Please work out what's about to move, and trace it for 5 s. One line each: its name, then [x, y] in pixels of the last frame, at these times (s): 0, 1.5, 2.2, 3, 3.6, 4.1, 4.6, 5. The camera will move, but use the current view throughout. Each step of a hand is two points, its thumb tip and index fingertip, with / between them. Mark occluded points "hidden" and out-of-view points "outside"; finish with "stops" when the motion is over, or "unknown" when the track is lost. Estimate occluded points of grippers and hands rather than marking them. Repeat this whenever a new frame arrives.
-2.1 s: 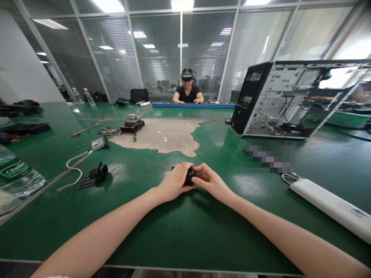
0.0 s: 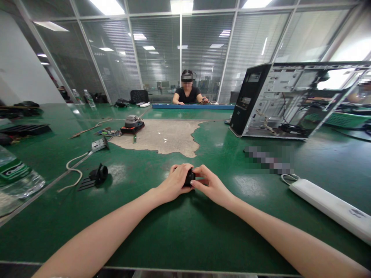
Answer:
right hand: [193, 181]/[194, 176] [193, 180]/[195, 175] [193, 180]/[194, 174] [192, 179]/[195, 174] [198, 179]/[200, 170] [191, 180]/[193, 173] [192, 178]/[194, 173] [193, 179]/[195, 176]

